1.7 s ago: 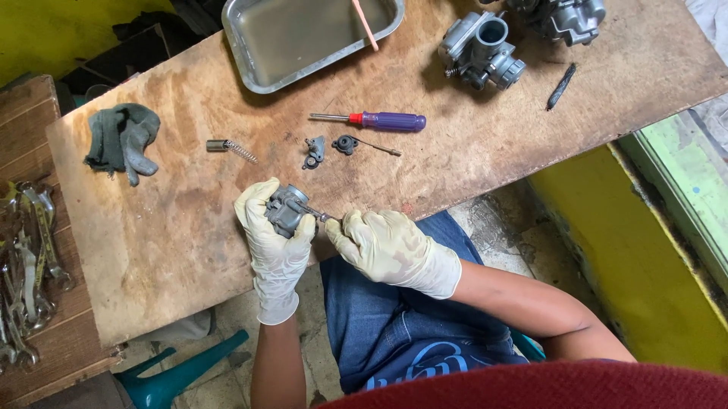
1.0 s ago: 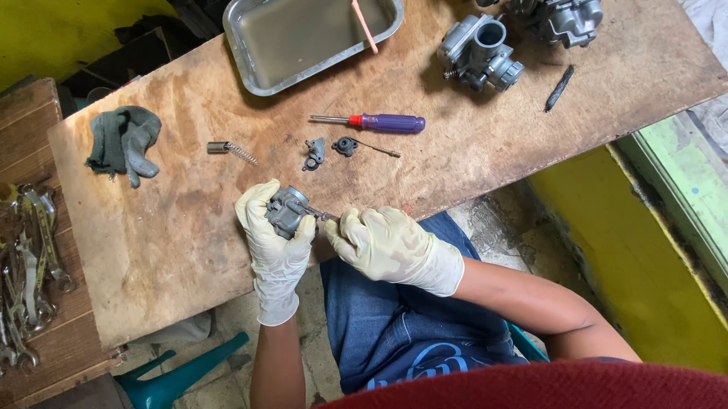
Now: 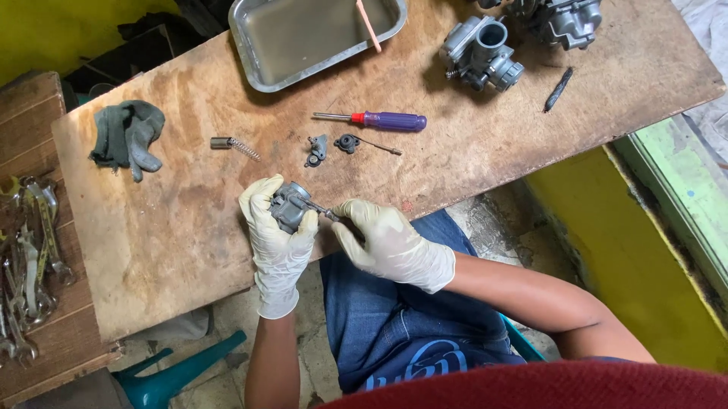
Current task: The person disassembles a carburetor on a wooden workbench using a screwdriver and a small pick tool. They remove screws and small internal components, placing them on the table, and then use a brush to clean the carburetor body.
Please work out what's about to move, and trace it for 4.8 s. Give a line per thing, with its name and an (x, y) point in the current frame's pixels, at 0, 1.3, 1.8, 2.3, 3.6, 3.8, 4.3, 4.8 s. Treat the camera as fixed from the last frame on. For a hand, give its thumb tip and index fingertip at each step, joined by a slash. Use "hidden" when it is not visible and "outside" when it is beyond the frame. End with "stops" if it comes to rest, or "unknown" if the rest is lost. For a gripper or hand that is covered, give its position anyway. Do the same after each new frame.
small grey carburetor body: (290, 207) (289, 210) (292, 209) (293, 207) (293, 209) (292, 212) (298, 214) (305, 214)
purple and red screwdriver: (371, 119) (371, 119) (369, 117) (368, 213) (356, 230) (355, 231) (365, 237) (371, 246)
short brown-handled screwdriver: (334, 217) (372, 170) stops
left hand: (317, 208)/(280, 181) (315, 209)/(279, 182) (317, 211)/(281, 184) (317, 210)/(281, 184) (321, 212)/(282, 185) (320, 214)/(281, 187) (325, 218)/(289, 191) (331, 219)/(297, 192)
right hand: (337, 226)/(338, 217) (369, 146)/(366, 143) (392, 126)/(397, 128) (384, 227)/(382, 208) (370, 247)/(373, 230) (368, 244)/(368, 226) (380, 247)/(376, 236) (379, 270)/(382, 242)

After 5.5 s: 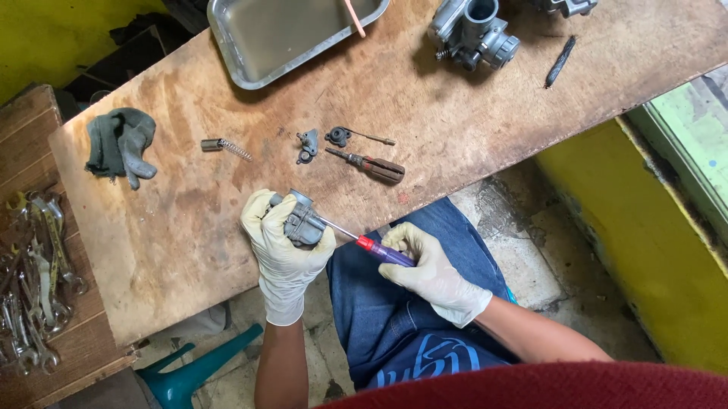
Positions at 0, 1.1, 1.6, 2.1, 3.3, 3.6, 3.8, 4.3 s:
small grey carburetor body: (300, 218) (303, 220) (302, 222) (304, 222) (308, 231) (308, 229) (305, 226) (304, 215)
purple and red screwdriver: (371, 247) (374, 258) (371, 262) (371, 262) (374, 262) (380, 264) (379, 256) (376, 250)
left hand: (330, 222)/(291, 199) (334, 225)/(302, 211) (336, 225)/(302, 211) (335, 228)/(306, 215) (345, 245)/(321, 239) (339, 240)/(317, 235) (339, 235)/(307, 226) (340, 225)/(294, 203)
right hand: (382, 269)/(385, 247) (376, 272)/(380, 256) (379, 267)/(372, 268) (377, 263)/(368, 268) (378, 278)/(380, 267) (390, 285)/(384, 266) (392, 250)/(384, 261) (397, 256)/(392, 246)

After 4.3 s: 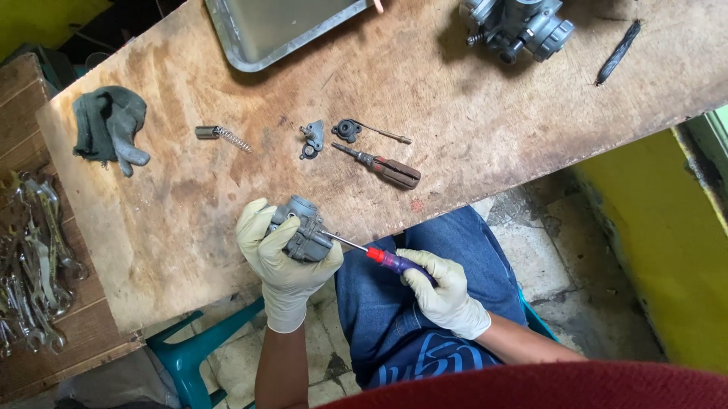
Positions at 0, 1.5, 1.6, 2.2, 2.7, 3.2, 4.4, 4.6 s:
purple and red screwdriver: (381, 257) (384, 256) (385, 253) (384, 244) (380, 245) (381, 246) (380, 248) (401, 243)
left hand: (342, 240)/(292, 213) (339, 244)/(293, 217) (338, 239)/(290, 213) (339, 233)/(285, 208) (338, 232)/(285, 207) (336, 232)/(285, 208) stops
right hand: (404, 265)/(399, 253) (395, 271)/(405, 257) (393, 269)/(408, 252) (420, 266)/(427, 251) (407, 265)/(421, 240) (407, 263)/(421, 251) (395, 267)/(401, 254) (406, 260)/(415, 243)

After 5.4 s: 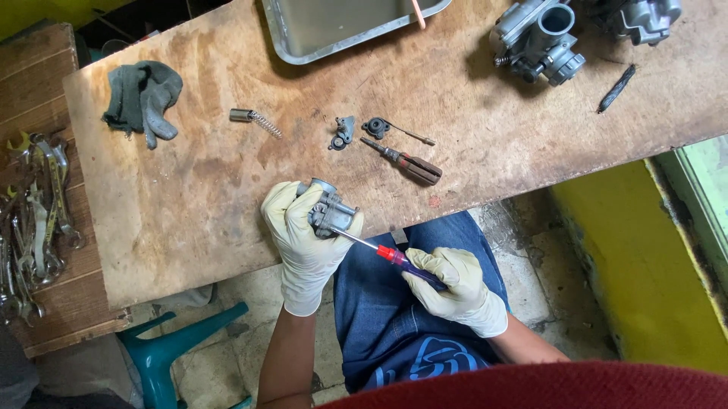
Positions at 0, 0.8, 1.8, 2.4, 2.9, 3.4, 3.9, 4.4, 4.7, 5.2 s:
small grey carburetor body: (328, 209) (328, 209) (326, 209) (328, 209) (326, 210) (326, 211) (321, 210) (312, 203) stops
purple and red screwdriver: (392, 256) (391, 253) (415, 249) (399, 236) (397, 231) (398, 233) (411, 225) (398, 235) (391, 241) (388, 237)
left hand: (364, 208)/(318, 187) (364, 206)/(320, 187) (360, 208)/(315, 188) (363, 212)/(318, 187) (361, 212)/(317, 189) (361, 212)/(314, 189) (356, 217)/(310, 189) (321, 207)/(293, 182) stops
right hand: (407, 269)/(410, 251) (404, 259)/(400, 263) (425, 267)/(420, 245) (411, 250)/(403, 230) (415, 240)/(405, 228) (407, 248)/(404, 220) (425, 238)/(419, 213) (414, 252)/(406, 226) (404, 258)/(396, 233) (407, 256)/(396, 230)

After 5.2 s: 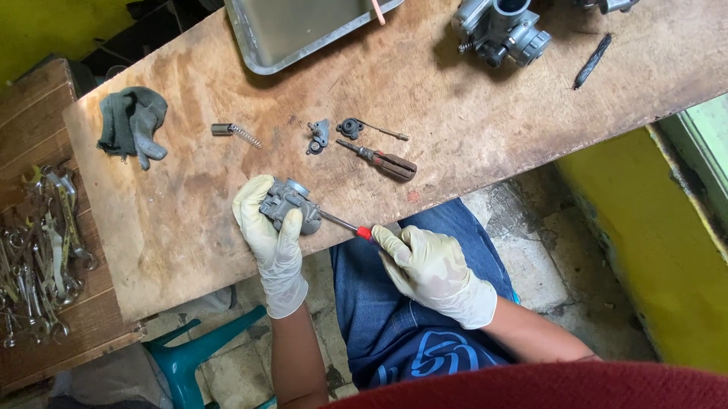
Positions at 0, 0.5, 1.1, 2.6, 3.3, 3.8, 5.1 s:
small grey carburetor body: (290, 206) (305, 216) (314, 221) (309, 227) stops
purple and red screwdriver: (367, 234) (377, 243) (376, 266) (370, 279) stops
left hand: (300, 212)/(270, 186) (340, 231)/(294, 202) (336, 244)/(302, 216) (331, 253)/(298, 221) (331, 249)/(302, 223) (330, 247)/(305, 224) (334, 247)/(308, 219)
right hand: (388, 251)/(374, 226) (388, 261)/(387, 246) (381, 285)/(383, 269) (368, 291)/(380, 297) (372, 282)/(365, 295) (374, 277)/(367, 294) (369, 291)/(361, 296)

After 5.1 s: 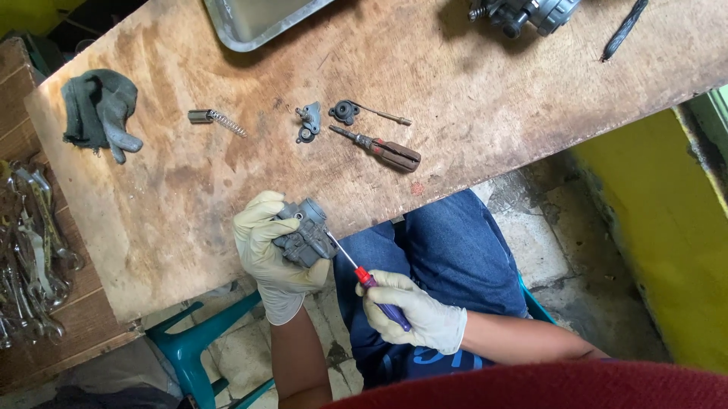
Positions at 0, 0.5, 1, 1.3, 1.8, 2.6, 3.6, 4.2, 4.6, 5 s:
small grey carburetor body: (303, 233) (301, 235) (298, 235) (300, 233) (292, 172) (171, 22) (171, 74) (173, 74) (179, 74) (183, 73)
purple and red screwdriver: (367, 281) (364, 282) (365, 281) (370, 276) (388, 221) (323, 49) (330, 67) (327, 80) (330, 76) (334, 73)
left hand: (326, 254)/(296, 222) (310, 246)/(292, 225) (326, 253)/(290, 224) (327, 250)/(291, 215) (332, 208)/(270, 158) (246, 40)/outside (261, 80)/(147, 99) (259, 81)/(153, 105) (264, 76)/(161, 97) (267, 75)/(167, 97)
right hand: (367, 290)/(359, 296) (366, 302)/(361, 299) (366, 294)/(357, 299) (367, 285)/(359, 295) (382, 238)/(392, 249) (336, 83)/(341, 62) (347, 80)/(337, 33) (332, 96)/(335, 90) (337, 90)/(338, 85) (335, 92)/(337, 76)

